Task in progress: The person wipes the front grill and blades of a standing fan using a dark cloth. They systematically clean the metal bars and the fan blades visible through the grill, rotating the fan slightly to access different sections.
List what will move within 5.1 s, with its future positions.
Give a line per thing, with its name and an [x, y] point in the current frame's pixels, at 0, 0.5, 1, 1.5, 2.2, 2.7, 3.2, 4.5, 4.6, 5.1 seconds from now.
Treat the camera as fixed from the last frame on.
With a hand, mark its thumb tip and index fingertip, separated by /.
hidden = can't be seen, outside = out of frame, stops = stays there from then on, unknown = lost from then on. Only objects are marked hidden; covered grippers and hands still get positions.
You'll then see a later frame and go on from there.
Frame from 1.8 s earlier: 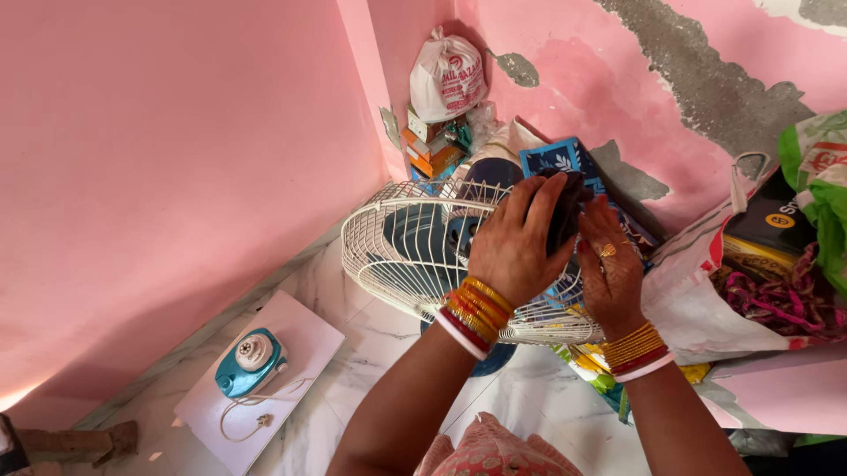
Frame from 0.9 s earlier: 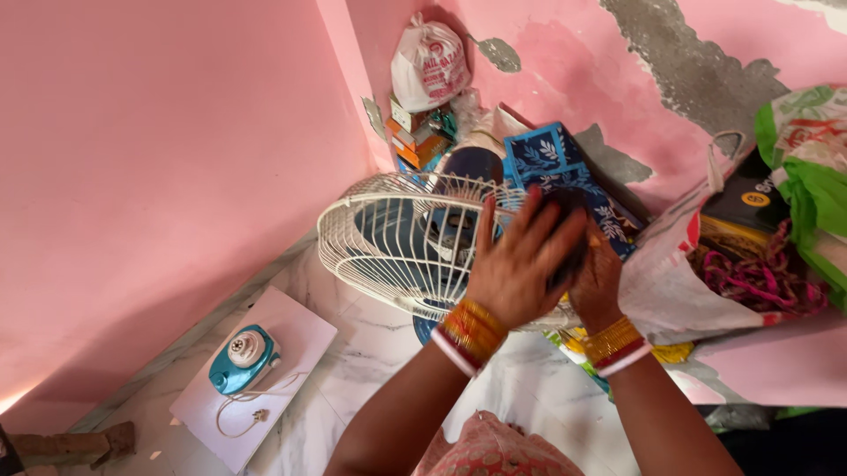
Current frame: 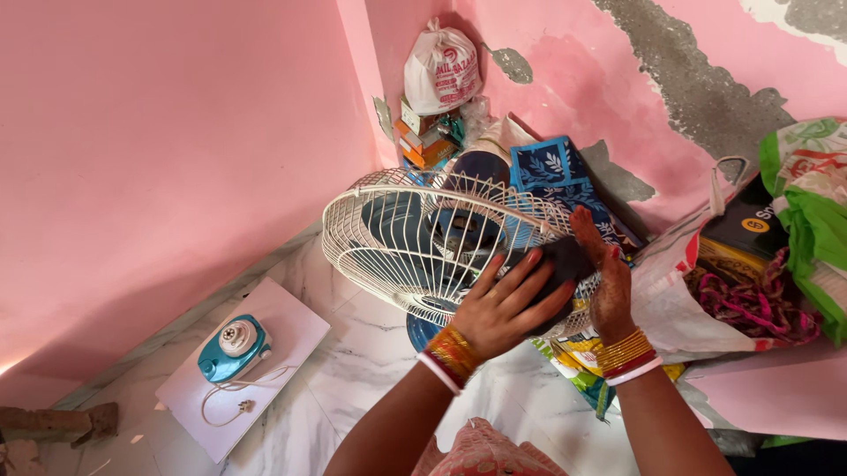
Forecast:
dark cloth: [556, 271] [576, 274] [607, 251] [572, 289] [516, 251] [495, 290] [474, 226] [514, 265] [500, 283] [465, 228]
left hand: [541, 305]/[565, 282] [552, 318]/[580, 303] [599, 304]/[625, 275] [546, 333]/[569, 323] [508, 283]/[526, 257] [488, 307]/[501, 301] [480, 263]/[483, 232] [508, 301]/[519, 284] [497, 311]/[506, 300] [477, 276]/[469, 244]
right hand: [615, 247]/[578, 217] [623, 245]/[586, 214] [658, 254]/[592, 217] [622, 261]/[581, 229] [536, 237]/[519, 200] [510, 251]/[519, 199] [491, 279]/[511, 215] [538, 245]/[526, 207] [534, 241]/[524, 204] [523, 244]/[522, 205]

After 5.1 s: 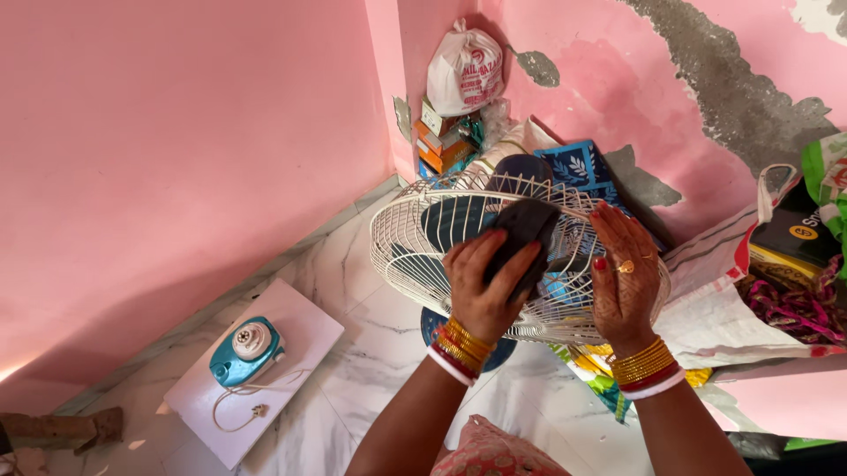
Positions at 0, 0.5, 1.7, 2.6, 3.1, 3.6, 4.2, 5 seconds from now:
dark cloth: [524, 235] [520, 270] [503, 264] [495, 267] [474, 218] [483, 277] [458, 226] [432, 208]
blue standing fan with white grill: [516, 257] [516, 256] [511, 242] [510, 234] [502, 239] [505, 237] [511, 240] [508, 234]
left hand: [533, 284]/[533, 252] [521, 313]/[528, 288] [507, 292]/[509, 268] [497, 311]/[501, 281] [485, 260]/[470, 215] [480, 312]/[480, 284] [467, 245]/[441, 209] [435, 219]/[411, 195]
right hand: [597, 253]/[593, 213] [595, 251]/[592, 212] [528, 203]/[522, 172] [515, 185]/[531, 164] [495, 194]/[502, 160] [488, 194]/[498, 157] [479, 205]/[473, 161] [462, 191]/[484, 158]

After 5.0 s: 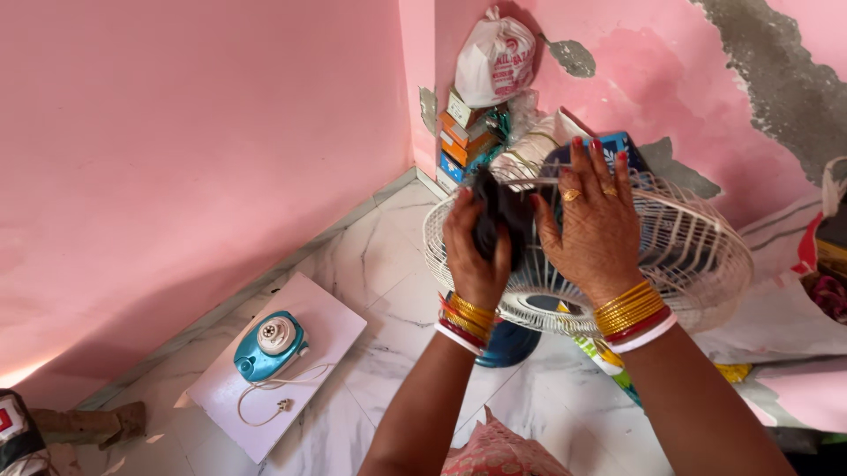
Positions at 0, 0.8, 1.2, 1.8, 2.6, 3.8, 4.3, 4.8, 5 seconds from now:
dark cloth: [500, 216] [515, 254] [511, 258] [489, 234] [493, 233] [478, 234] [474, 191] [467, 211] [466, 186]
left hand: [500, 227]/[480, 201] [519, 292]/[508, 264] [508, 285]/[508, 266] [507, 270]/[486, 226] [485, 263]/[477, 228] [507, 270]/[491, 247] [483, 189]/[468, 174] [483, 237]/[470, 211] [477, 199]/[470, 179]
right hand: [536, 199]/[560, 165] [526, 200]/[531, 168] [532, 199]/[532, 166] [530, 199]/[533, 168] [529, 196]/[534, 165] [490, 198]/[504, 162] [496, 198]/[508, 165] [501, 184]/[517, 164] [496, 184]/[510, 169]

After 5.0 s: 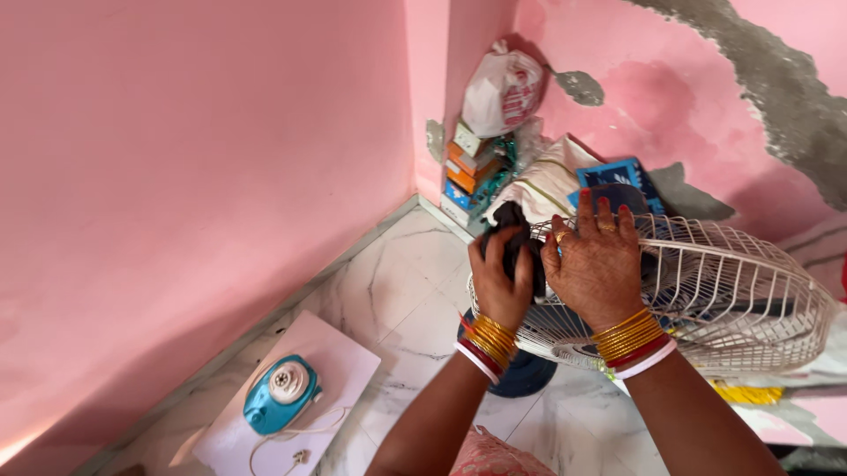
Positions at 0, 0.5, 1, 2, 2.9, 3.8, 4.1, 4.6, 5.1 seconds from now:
dark cloth: [513, 238] [537, 223] [523, 243] [571, 233] [538, 232] [522, 248] [548, 244] [567, 259] [562, 248]
blue standing fan with white grill: [646, 291] [643, 287] [648, 291] [643, 279] [623, 278] [625, 284] [627, 284] [621, 280] [622, 254]
left hand: [527, 252]/[518, 231] [541, 223]/[533, 208] [530, 250]/[527, 232] [575, 239]/[575, 237] [539, 238]/[535, 226] [521, 254]/[515, 240] [548, 249]/[549, 246] [573, 265]/[580, 266] [561, 250]/[563, 252]
right hand: [549, 238]/[559, 219] [564, 243]/[578, 211] [567, 243]/[587, 223] [566, 256]/[581, 221] [554, 245]/[569, 221] [554, 250]/[567, 224] [551, 251]/[565, 226] [550, 251]/[565, 228] [600, 238]/[604, 198]

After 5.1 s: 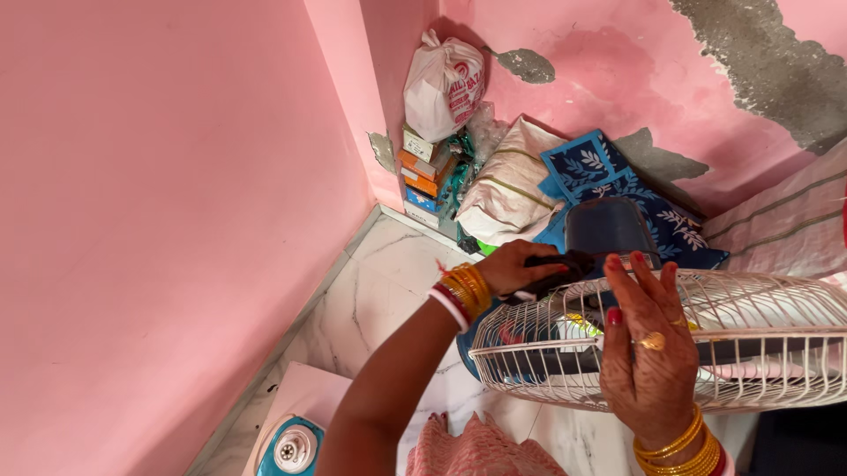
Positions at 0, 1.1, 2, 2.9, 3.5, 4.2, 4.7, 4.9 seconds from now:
dark cloth: [559, 267] [586, 268] [586, 270] [552, 284] [561, 273] [552, 307] [538, 289] [538, 260]
blue standing fan with white grill: [651, 336] [671, 340] [670, 345] [670, 361] [681, 355] [695, 356] [707, 351] [705, 357]
left hand: [558, 272]/[560, 269] [601, 265]/[601, 263] [586, 275]/[602, 259] [561, 272]/[560, 260] [565, 272]/[561, 255] [557, 312]/[546, 289] [552, 302]/[542, 275] [551, 265]/[540, 241]
right hand: [617, 310]/[613, 265] [622, 317]/[631, 269] [641, 313]/[649, 267] [632, 317]/[633, 278] [589, 310]/[596, 277] [591, 302]/[591, 278] [579, 300]/[576, 278] [578, 297]/[573, 275]

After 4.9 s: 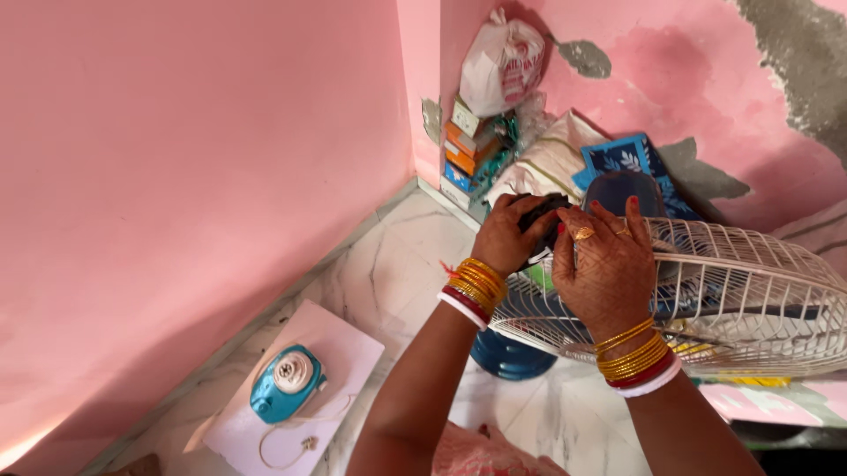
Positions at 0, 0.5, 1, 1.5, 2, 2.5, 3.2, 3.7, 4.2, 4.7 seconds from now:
dark cloth: [541, 216] [533, 241] [534, 287] [526, 269] [522, 296] [549, 325] [547, 301] [556, 322] [575, 299] [566, 337]
blue standing fan with white grill: [662, 294] [658, 290] [652, 285] [653, 296] [653, 295] [656, 293] [663, 291] [669, 295] [683, 324] [661, 308]
left hand: [551, 220]/[547, 200] [543, 257]/[535, 232] [539, 316]/[538, 287] [532, 280]/[525, 256] [536, 323]/[531, 297] [556, 349]/[565, 328] [561, 320]/[575, 305] [565, 342]/[589, 334] [581, 323]/[602, 299] [580, 361]/[590, 337]
right hand: [566, 231]/[565, 212] [577, 222]/[579, 210] [579, 214]/[587, 204] [621, 245]/[638, 224] [643, 254]/[662, 226] [628, 250]/[648, 218] [621, 249]/[644, 215] [629, 250]/[649, 217] [657, 271]/[658, 231] [717, 265]/[732, 235]

